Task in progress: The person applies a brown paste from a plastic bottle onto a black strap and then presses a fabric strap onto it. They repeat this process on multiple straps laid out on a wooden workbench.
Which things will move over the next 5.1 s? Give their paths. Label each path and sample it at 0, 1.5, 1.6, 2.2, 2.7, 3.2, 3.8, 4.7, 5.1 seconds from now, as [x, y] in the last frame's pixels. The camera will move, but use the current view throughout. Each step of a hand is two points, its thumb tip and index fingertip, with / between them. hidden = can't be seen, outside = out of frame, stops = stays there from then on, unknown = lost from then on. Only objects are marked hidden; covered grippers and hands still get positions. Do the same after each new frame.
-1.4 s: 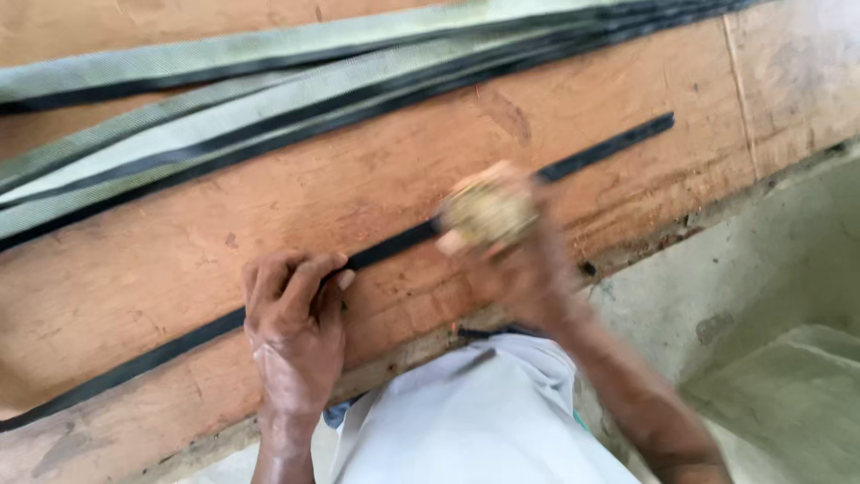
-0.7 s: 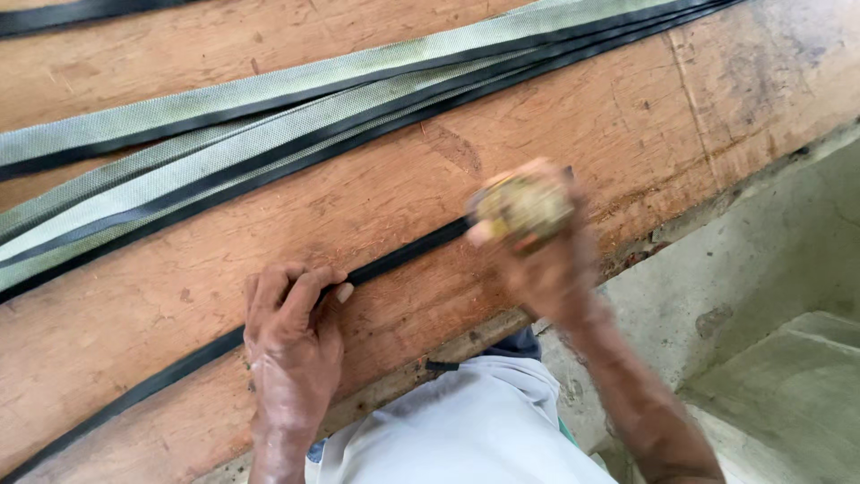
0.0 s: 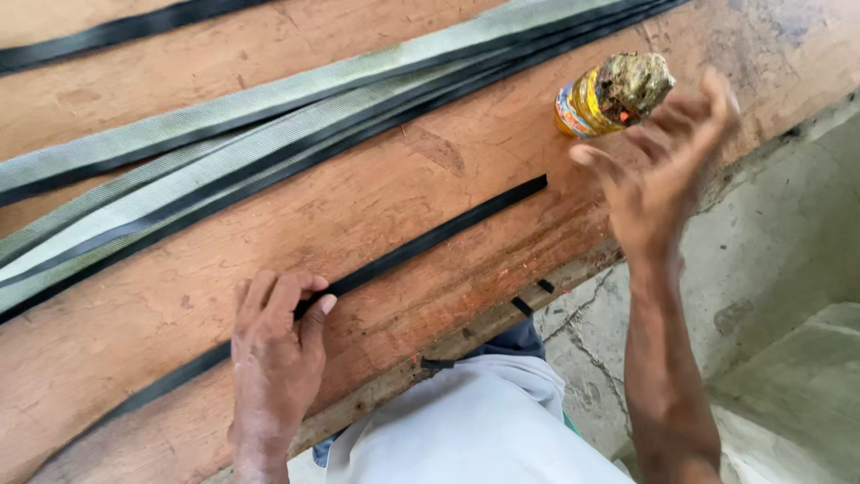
narrow black folded strap: [343, 285] outside outside stops
pale green fabric strap with black backing and orange tip: hidden outside outside outside outside outside [187, 321] [214, 365] [231, 307]
left hand: [327, 301]/[318, 284] outside outside outside outside outside [221, 364]/[158, 313] [389, 335]/[371, 290] [232, 357]/[186, 314]
right hand: [573, 163]/[684, 94] outside outside unknown

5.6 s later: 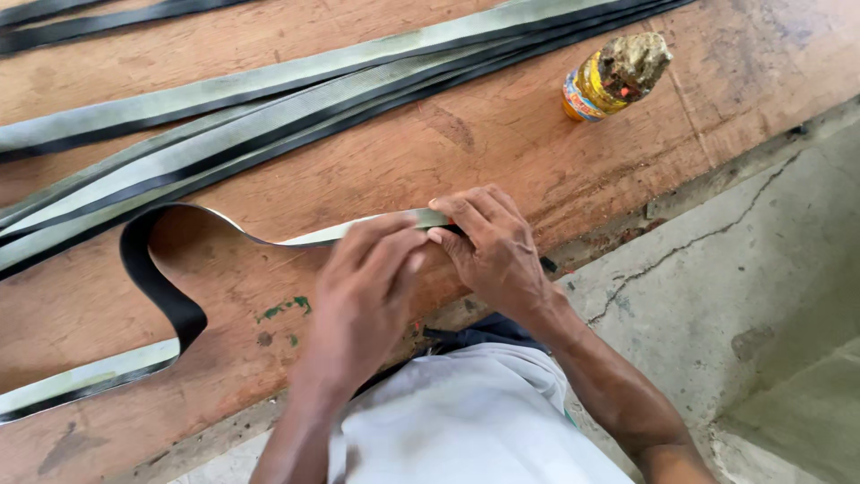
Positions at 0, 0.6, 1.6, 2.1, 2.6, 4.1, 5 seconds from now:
pale green fabric strap with black backing and orange tip: [148, 266] [166, 280] [169, 277] [167, 275] [175, 277] [166, 282] [162, 287]
left hand: [401, 266]/[405, 246] [437, 238]/[451, 199] [445, 257]/[468, 218] [443, 255]/[469, 217] [435, 257]/[469, 217] [390, 273]/[426, 231] [371, 293]/[396, 249]
right hand: [439, 229]/[437, 201] [488, 219]/[479, 177] [480, 211]/[478, 195] [479, 210]/[477, 196] [501, 219]/[475, 196] [489, 270]/[460, 249] [451, 278]/[426, 247]

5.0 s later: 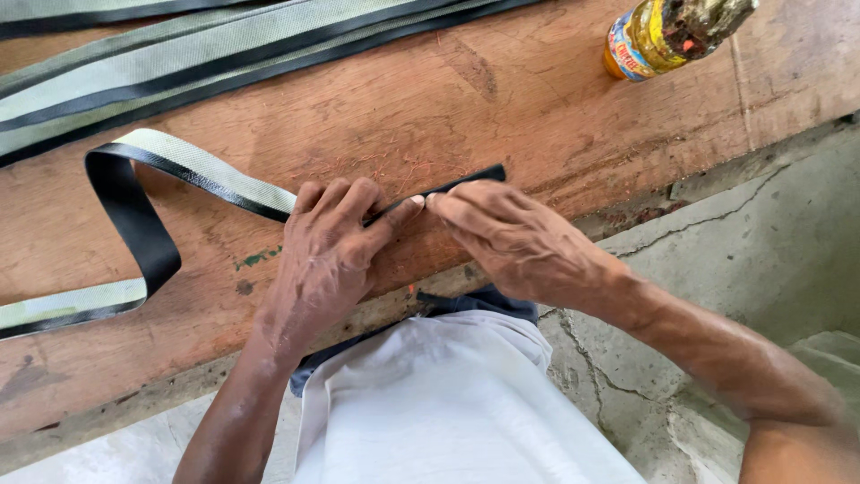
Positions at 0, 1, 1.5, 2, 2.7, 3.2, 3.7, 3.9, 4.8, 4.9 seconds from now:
pale green fabric strap with black backing and orange tip: [134, 215] [119, 223] [131, 221] [129, 226] [135, 235] [132, 232] [131, 226] [134, 225] [286, 209] [284, 209]
left hand: [378, 248]/[412, 202] [345, 244]/[380, 222] [304, 248]/[349, 226] [317, 257]/[347, 229] [292, 276]/[320, 241] [285, 283]/[316, 247] [258, 271]/[291, 248] [264, 267]/[292, 248] [414, 214]/[459, 184] [397, 212]/[444, 196]
right hand: [464, 242]/[442, 205] [452, 239]/[415, 209] [439, 245]/[415, 227] [426, 251]/[394, 222] [402, 259]/[370, 237] [379, 272]/[368, 251] [370, 270]/[325, 235] [355, 280]/[315, 233] [513, 213]/[497, 185] [510, 212]/[495, 185]

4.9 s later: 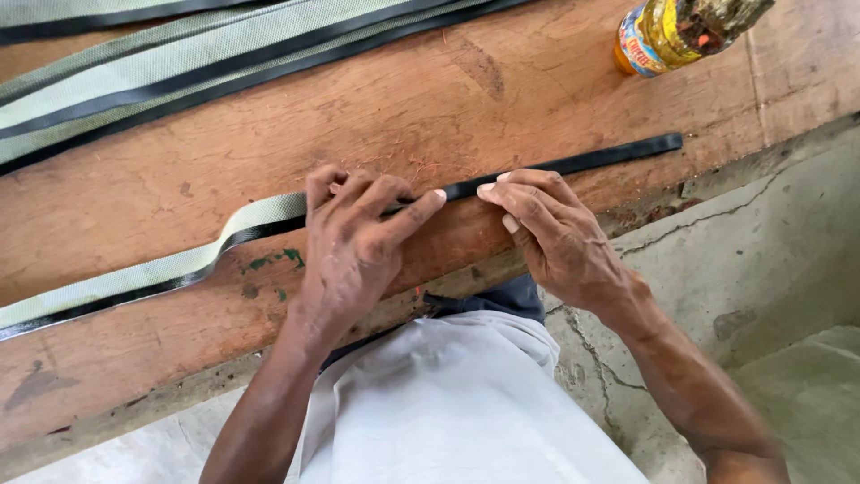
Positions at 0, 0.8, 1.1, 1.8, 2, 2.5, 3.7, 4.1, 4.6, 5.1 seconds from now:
pale green fabric strap with black backing and orange tip: [275, 215] [273, 215] [273, 213] [243, 232] [242, 232] [227, 234] [333, 213] [337, 212] [336, 215] [314, 222]
left hand: [390, 216]/[437, 201] [390, 228]/[428, 203] [392, 223]/[425, 196] [350, 232]/[392, 210] [352, 236]/[391, 209] [334, 232]/[372, 211] [329, 245]/[362, 216] [283, 242]/[323, 225] [296, 251]/[323, 230] [292, 254]/[315, 227]
right hand: [503, 216]/[487, 189] [489, 224]/[476, 186] [479, 234]/[451, 200] [484, 239]/[451, 211] [480, 238]/[449, 209] [447, 238]/[430, 216] [413, 255]/[401, 228] [413, 251]/[394, 225] [410, 250]/[383, 221] [387, 262]/[367, 239]

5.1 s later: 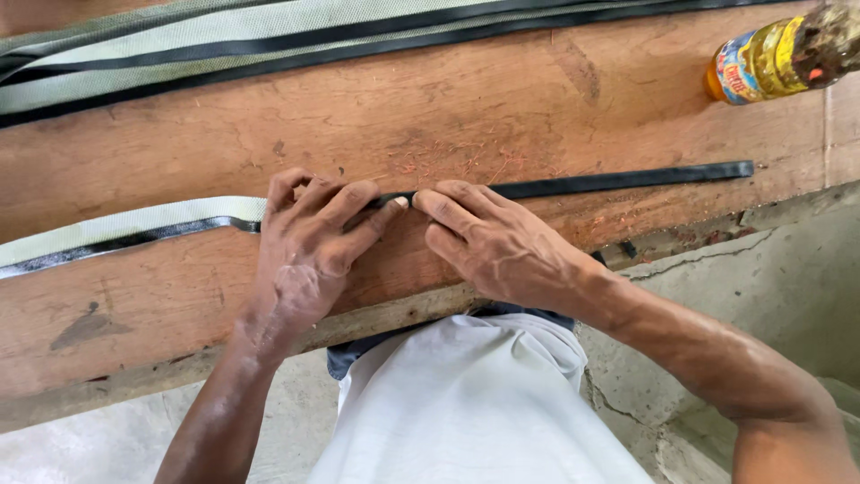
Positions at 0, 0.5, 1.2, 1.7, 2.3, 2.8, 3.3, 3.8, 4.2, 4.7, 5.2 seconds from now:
pale green fabric strap with black backing and orange tip: [390, 199] [385, 203] [362, 207] [348, 208] [377, 208] [563, 192] [522, 195] [516, 197] [511, 199] [512, 196] [484, 196]
left hand: [363, 226]/[394, 203] [338, 228]/[365, 209] [304, 229]/[333, 211] [307, 237]/[331, 214] [314, 215]/[339, 211] [505, 223]/[543, 194] [456, 216]/[505, 203] [452, 223]/[500, 205] [457, 225]/[500, 206] [458, 233]/[500, 201] [420, 217]/[464, 204]
right hand: [452, 249]/[436, 224] [446, 248]/[417, 215] [418, 257]/[381, 222] [406, 252]/[361, 201] [567, 220]/[561, 181] [662, 210]/[656, 187] [579, 237]/[566, 206] [569, 245]/[539, 203] [571, 244]/[536, 203] [553, 256]/[523, 215] [541, 250]/[511, 198]

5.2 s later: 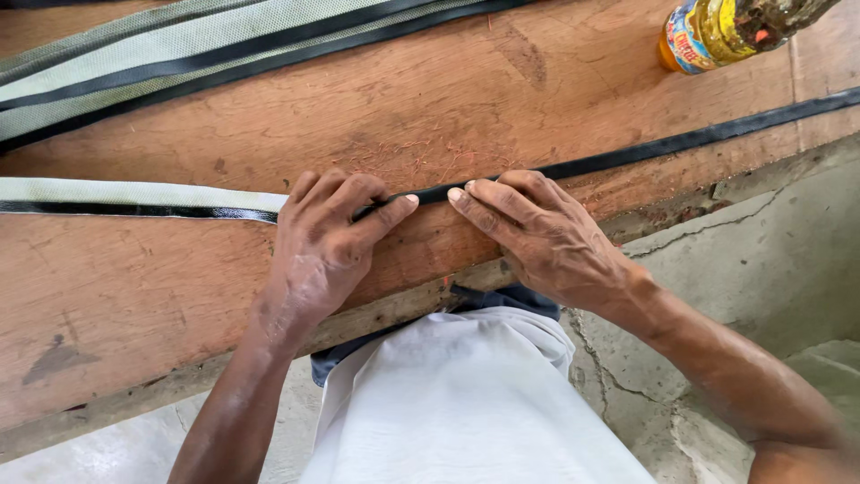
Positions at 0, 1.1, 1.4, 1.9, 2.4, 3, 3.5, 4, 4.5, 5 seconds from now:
pale green fabric strap with black backing and orange tip: [430, 195] [401, 200] [396, 200] [363, 200] [363, 205] [317, 212] [318, 213] [326, 210] [379, 202] [488, 184]
left hand: [369, 222]/[409, 205] [332, 229]/[374, 210] [335, 233]/[374, 209] [334, 234]/[364, 206] [293, 242]/[329, 216] [284, 238]/[320, 215] [258, 247]/[288, 220] [254, 243]/[291, 219] [286, 228]/[332, 215] [481, 207]/[523, 178]
right hand: [495, 243]/[455, 195] [462, 242]/[435, 213] [459, 242]/[432, 210] [427, 244]/[410, 222] [433, 249]/[405, 227] [387, 254]/[366, 229] [384, 258]/[337, 223] [354, 265]/[314, 212] [611, 189]/[613, 154] [753, 137]/[744, 119]

